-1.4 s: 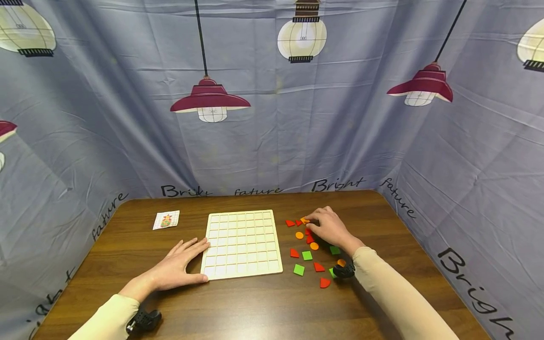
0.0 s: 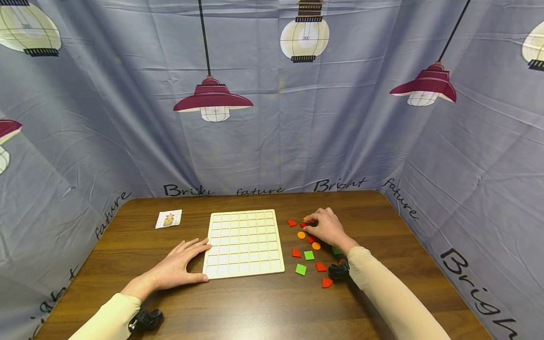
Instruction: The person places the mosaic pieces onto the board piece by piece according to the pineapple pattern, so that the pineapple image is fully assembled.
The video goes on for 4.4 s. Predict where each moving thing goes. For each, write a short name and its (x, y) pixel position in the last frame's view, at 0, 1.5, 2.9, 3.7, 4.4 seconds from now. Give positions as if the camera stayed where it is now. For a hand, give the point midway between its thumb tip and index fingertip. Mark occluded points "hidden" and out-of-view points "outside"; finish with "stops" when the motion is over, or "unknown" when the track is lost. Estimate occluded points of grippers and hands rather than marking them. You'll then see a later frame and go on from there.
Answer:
red triangle mosaic piece: (303, 225) (297, 219) (243, 224) stops
right hand: (310, 227) (303, 221) (249, 224) (255, 218) (304, 209)

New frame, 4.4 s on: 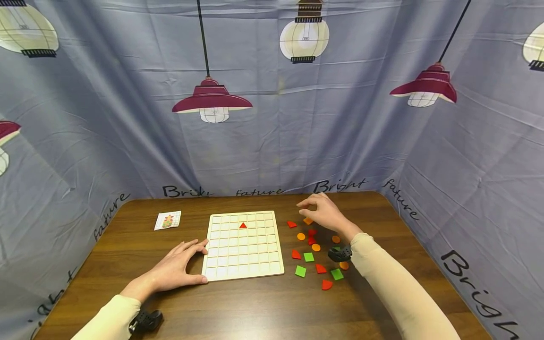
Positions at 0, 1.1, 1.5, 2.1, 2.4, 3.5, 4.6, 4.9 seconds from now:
orange square mosaic piece: (308, 220) (308, 220) (307, 221) (307, 221) (307, 221) (295, 216) (243, 232) (243, 232)
right hand: (304, 210) (315, 222) (315, 222) (316, 223) (315, 223) (303, 219) (251, 233) (251, 232)

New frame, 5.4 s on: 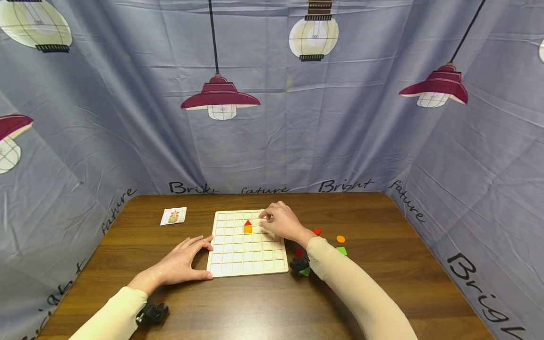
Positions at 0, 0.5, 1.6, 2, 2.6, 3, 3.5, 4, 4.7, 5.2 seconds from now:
red quarter-circle mosaic piece: (317, 231) (317, 231) (316, 232) (319, 230) (319, 227) (322, 226) (322, 226) (322, 226) (300, 222) (261, 229)
right hand: (265, 222) (300, 214) (321, 232) (325, 230) (322, 230) (326, 229) (328, 229) (328, 229) (305, 225) (266, 232)

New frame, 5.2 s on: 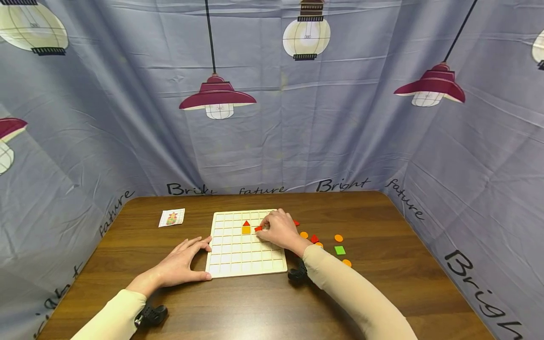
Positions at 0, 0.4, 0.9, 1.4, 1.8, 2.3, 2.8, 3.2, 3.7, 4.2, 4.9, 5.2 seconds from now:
right hand: (264, 232) (260, 232) (261, 231) (262, 229) (263, 227) (290, 215) (300, 222) (298, 224) (302, 225) (307, 225) stops

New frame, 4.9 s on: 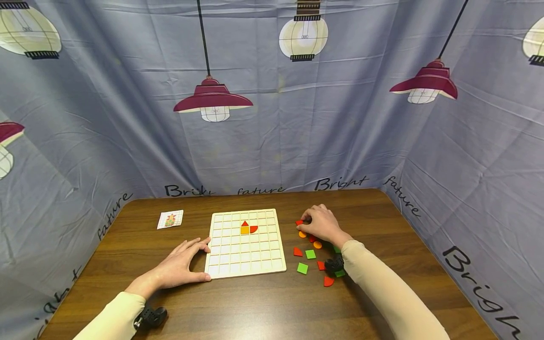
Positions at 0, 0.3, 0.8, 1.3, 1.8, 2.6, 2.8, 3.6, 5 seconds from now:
red quarter-circle mosaic piece: (300, 222) (300, 222) (287, 219) (256, 225) (254, 227) (257, 228) (259, 227) (294, 222) (294, 222)
right hand: (306, 226) (305, 225) (293, 222) (261, 228) (259, 230) (261, 231) (264, 229) (300, 223) (303, 224)

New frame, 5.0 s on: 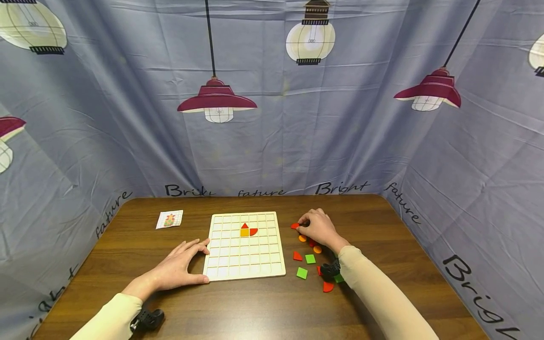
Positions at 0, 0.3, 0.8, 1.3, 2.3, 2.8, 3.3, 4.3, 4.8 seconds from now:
red quarter-circle mosaic piece: (295, 226) (292, 223) (288, 227) (289, 227) (290, 226) (266, 222) (236, 231) stops
right hand: (303, 228) (300, 225) (295, 229) (294, 227) (297, 229) (274, 225) (244, 233) (243, 233) (288, 210)

